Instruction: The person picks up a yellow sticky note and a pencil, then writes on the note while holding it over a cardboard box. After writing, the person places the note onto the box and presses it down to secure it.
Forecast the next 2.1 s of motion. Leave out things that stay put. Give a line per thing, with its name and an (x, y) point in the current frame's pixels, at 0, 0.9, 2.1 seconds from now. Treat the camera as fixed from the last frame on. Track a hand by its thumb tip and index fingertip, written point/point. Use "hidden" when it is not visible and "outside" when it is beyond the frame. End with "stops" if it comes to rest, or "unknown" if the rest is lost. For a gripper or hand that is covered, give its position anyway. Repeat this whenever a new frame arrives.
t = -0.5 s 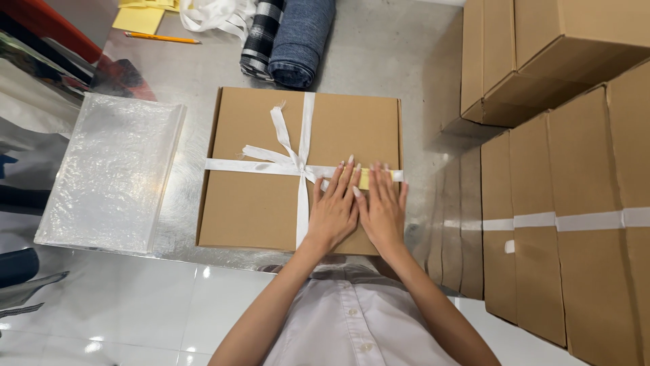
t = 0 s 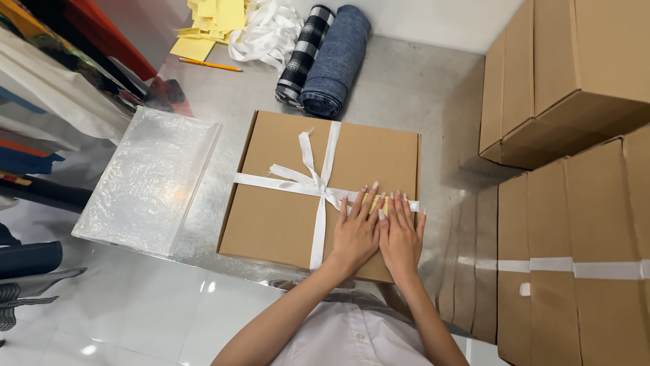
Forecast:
left hand: (380, 222)/(383, 197) (244, 172)/(254, 164) (253, 177)/(254, 190)
right hand: (380, 216)/(390, 199) (354, 148)/(345, 148) (414, 230)/(418, 240)

